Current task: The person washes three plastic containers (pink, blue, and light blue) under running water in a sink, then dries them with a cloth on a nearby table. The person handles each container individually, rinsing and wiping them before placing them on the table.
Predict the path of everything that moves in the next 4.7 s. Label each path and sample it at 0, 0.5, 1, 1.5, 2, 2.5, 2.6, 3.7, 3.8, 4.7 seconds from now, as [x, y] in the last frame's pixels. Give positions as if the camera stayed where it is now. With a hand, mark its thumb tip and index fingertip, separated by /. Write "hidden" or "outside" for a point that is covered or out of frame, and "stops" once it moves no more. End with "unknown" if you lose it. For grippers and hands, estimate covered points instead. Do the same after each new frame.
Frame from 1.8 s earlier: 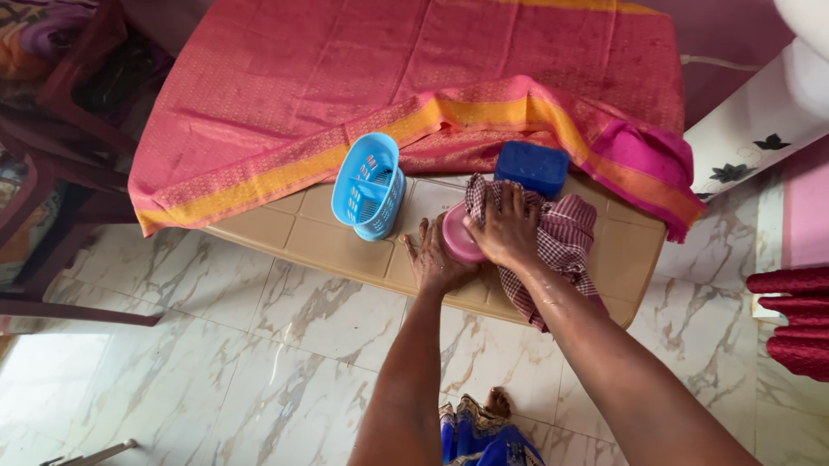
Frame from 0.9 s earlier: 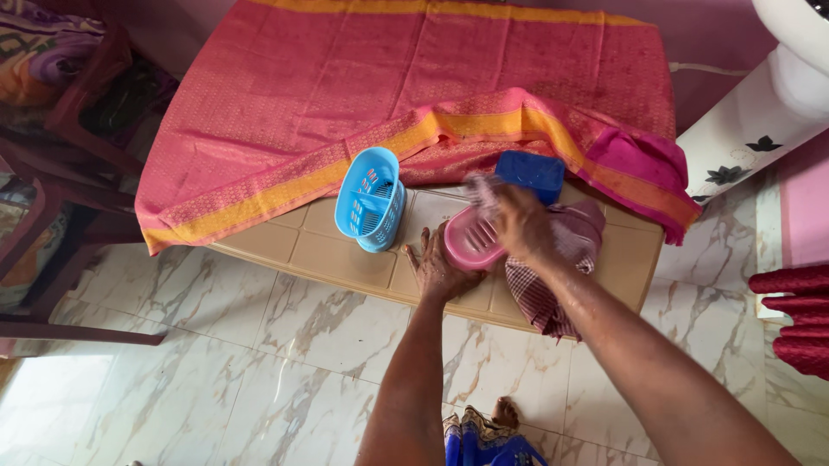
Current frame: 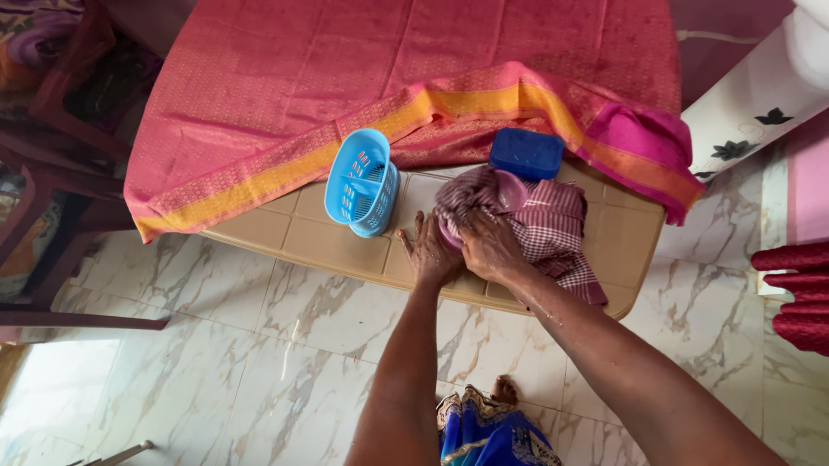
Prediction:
pink plastic soap dish: [490, 203] [491, 204] [481, 209] [484, 206] [483, 203] [484, 203] [482, 206] [483, 211] [485, 214] [472, 114]
maroon and white checkered cloth: [541, 233] [551, 236] [545, 230] [544, 225] [542, 234] [550, 235] [550, 235] [561, 245] [565, 253] [508, 235]
left hand: [470, 247]/[436, 209] [477, 259]/[439, 212] [482, 260]/[435, 213] [473, 255]/[446, 215] [468, 257]/[447, 221] [467, 260]/[452, 226] [466, 262]/[451, 229] [479, 261]/[459, 219] [484, 260]/[465, 227] [494, 171]/[472, 148]
right hand: [466, 243]/[463, 219] [474, 234]/[464, 223] [438, 216]/[437, 205] [448, 196]/[450, 172] [471, 238]/[461, 226] [458, 239]/[449, 210] [460, 234]/[452, 201] [504, 256]/[498, 233] [524, 240]/[520, 216] [506, 96]/[522, 50]

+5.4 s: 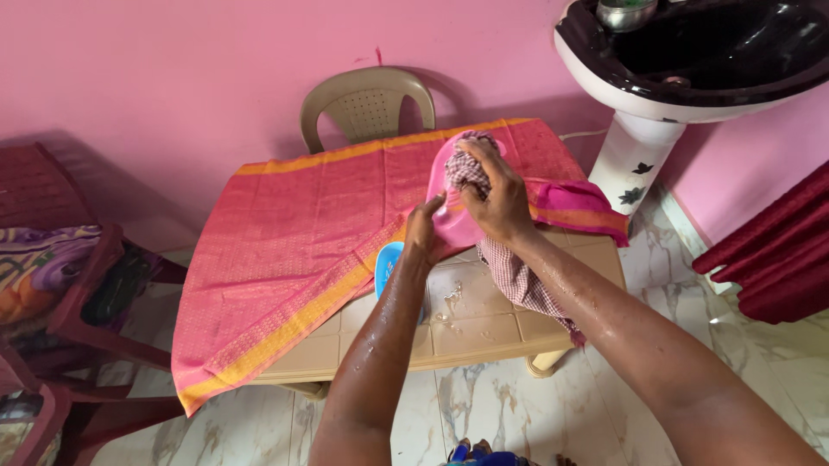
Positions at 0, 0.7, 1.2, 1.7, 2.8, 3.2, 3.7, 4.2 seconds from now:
pink plastic soap dish: [453, 201] [499, 228] [492, 198] [491, 216] [502, 208] [504, 185] [472, 156] [516, 112]
maroon and white checkered cloth: [513, 265] [552, 259] [523, 246] [535, 265] [541, 254] [545, 251] [523, 257] [534, 254]
left hand: [441, 193]/[449, 192] [479, 220]/[477, 196] [473, 210]/[466, 200] [482, 213]/[477, 200] [482, 206]/[473, 190] [476, 181]/[461, 183] [447, 158]/[446, 173] [515, 193]/[483, 184]
right hand: [467, 187]/[466, 145] [486, 151]/[491, 153] [499, 123]/[502, 131] [474, 161]/[493, 176] [515, 144]/[513, 156] [551, 125]/[525, 127] [500, 145]/[507, 137] [550, 122]/[557, 121]

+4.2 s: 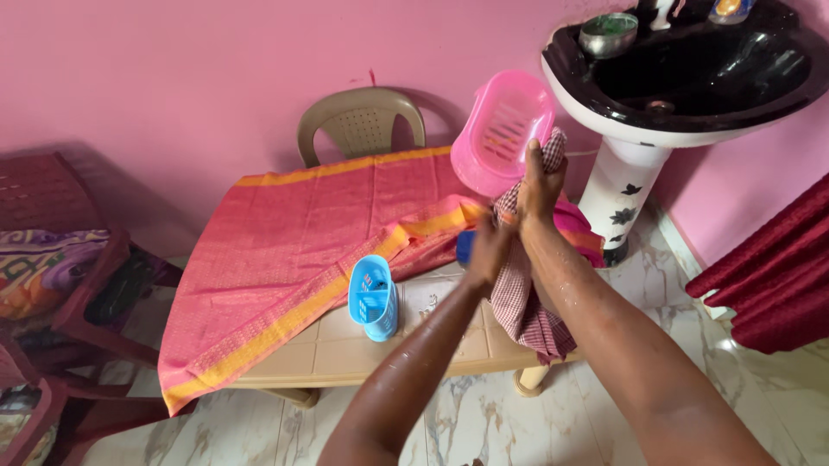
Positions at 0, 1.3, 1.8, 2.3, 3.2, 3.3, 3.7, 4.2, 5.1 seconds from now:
pink plastic soap dish: [505, 133] [452, 175] [437, 166] [452, 177] [447, 159] [453, 156] [475, 180] [457, 158] [454, 171]
maroon and white checkered cloth: [521, 272] [523, 272] [501, 275] [511, 269] [493, 265] [495, 262] [522, 252] [500, 251] [485, 279]
left hand: [501, 211]/[474, 201] [456, 171]/[465, 176] [427, 163]/[437, 153] [445, 167]/[454, 175] [430, 180]/[444, 175] [440, 174]/[450, 163] [460, 190]/[467, 177] [432, 180]/[442, 168] [414, 163]/[459, 164]
right hand: [536, 143]/[546, 142] [469, 173]/[465, 166] [490, 227]/[480, 208] [478, 171]/[493, 129] [499, 165]/[522, 133] [510, 155]/[523, 130] [516, 127]/[498, 135] [539, 132]/[513, 145] [493, 228]/[481, 207]

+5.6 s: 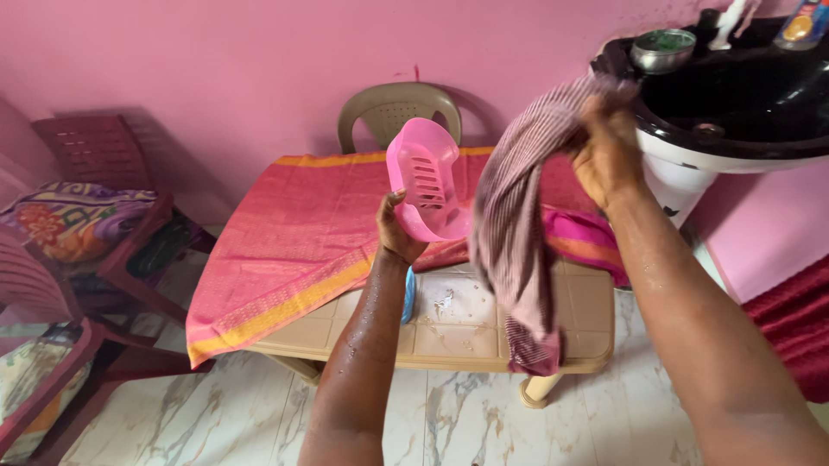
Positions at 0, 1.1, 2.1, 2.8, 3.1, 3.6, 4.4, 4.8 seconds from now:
pink plastic soap dish: [426, 181] [444, 165] [479, 185] [468, 166] [464, 160] [452, 150] [486, 169] [499, 193]
maroon and white checkered cloth: [518, 220] [503, 276] [522, 288] [521, 290] [507, 283] [507, 287] [509, 272] [495, 298]
left hand: [397, 192]/[428, 171] [425, 171]/[458, 164] [459, 176]/[491, 172] [478, 172]/[479, 160] [474, 173]/[465, 153] [453, 164]/[457, 153] [489, 187]/[471, 170] [458, 161]/[481, 187]
right hand: [597, 117]/[587, 111] [457, 207]/[456, 195] [475, 193]/[472, 161] [483, 188]/[489, 210] [486, 198]/[470, 207] [459, 212]/[458, 207] [504, 173]/[492, 184] [459, 241]/[465, 223]

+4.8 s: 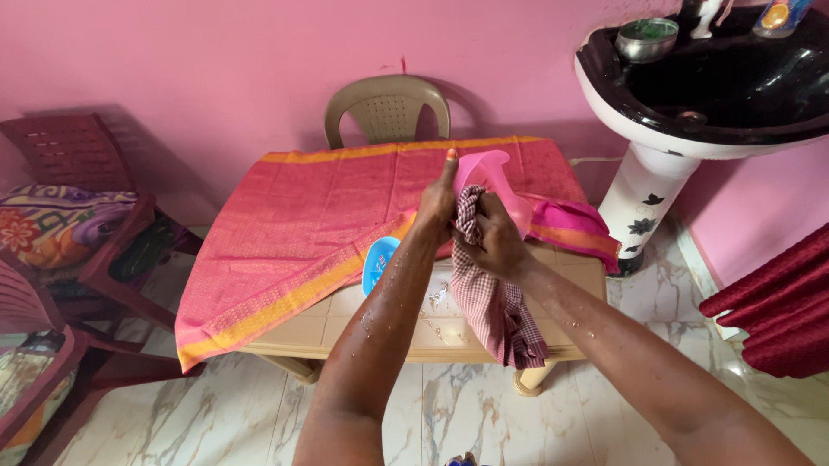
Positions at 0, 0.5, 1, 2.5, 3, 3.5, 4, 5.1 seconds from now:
pink plastic soap dish: [492, 185] [470, 169] [460, 181] [437, 174] [470, 218] [441, 183] [455, 163] [473, 211]
maroon and white checkered cloth: [490, 290] [490, 281] [518, 253] [495, 298] [524, 273] [508, 293] [513, 271] [519, 271]
left hand: [451, 154]/[474, 180] [450, 152]/[427, 136] [441, 153]/[432, 137] [412, 151]/[411, 124] [452, 168]/[460, 145] [412, 169]/[414, 137] [467, 166]/[453, 138] [437, 174]/[447, 187]
right hand: [453, 234]/[459, 216] [467, 234]/[455, 201] [504, 172]/[512, 150] [474, 254]/[469, 237] [491, 181]/[489, 176] [485, 229]/[474, 223] [468, 185]/[472, 163] [534, 207]/[525, 206]

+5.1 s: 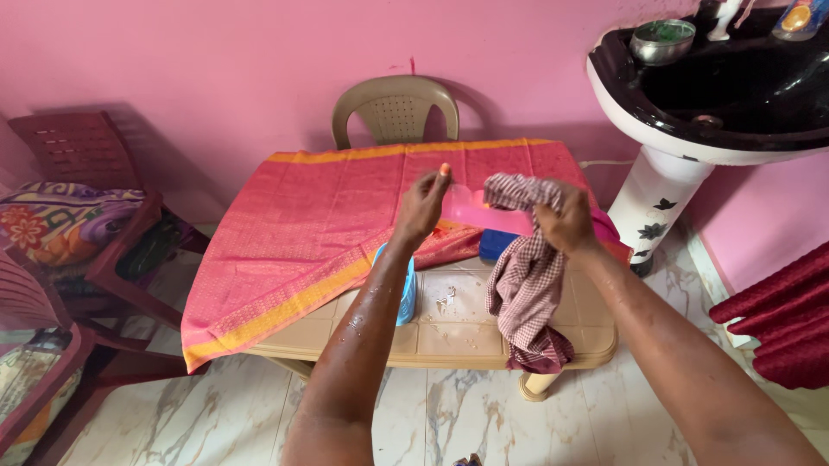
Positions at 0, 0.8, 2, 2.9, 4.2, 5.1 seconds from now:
pink plastic soap dish: [482, 211] [489, 218] [447, 194] [445, 221] [360, 217] [355, 281]
maroon and white checkered cloth: [527, 272] [520, 278] [518, 283] [490, 270] [456, 295] [486, 305]
left hand: [446, 173]/[455, 186] [458, 185]/[475, 219] [381, 173]/[404, 194] [410, 179]/[417, 215] [313, 241]/[334, 231] [333, 292]/[311, 292]
right hand: [543, 207]/[534, 206] [503, 160]/[501, 152] [505, 208]/[505, 199] [475, 169]/[466, 179] [436, 260]/[444, 225] [467, 310]/[465, 289]

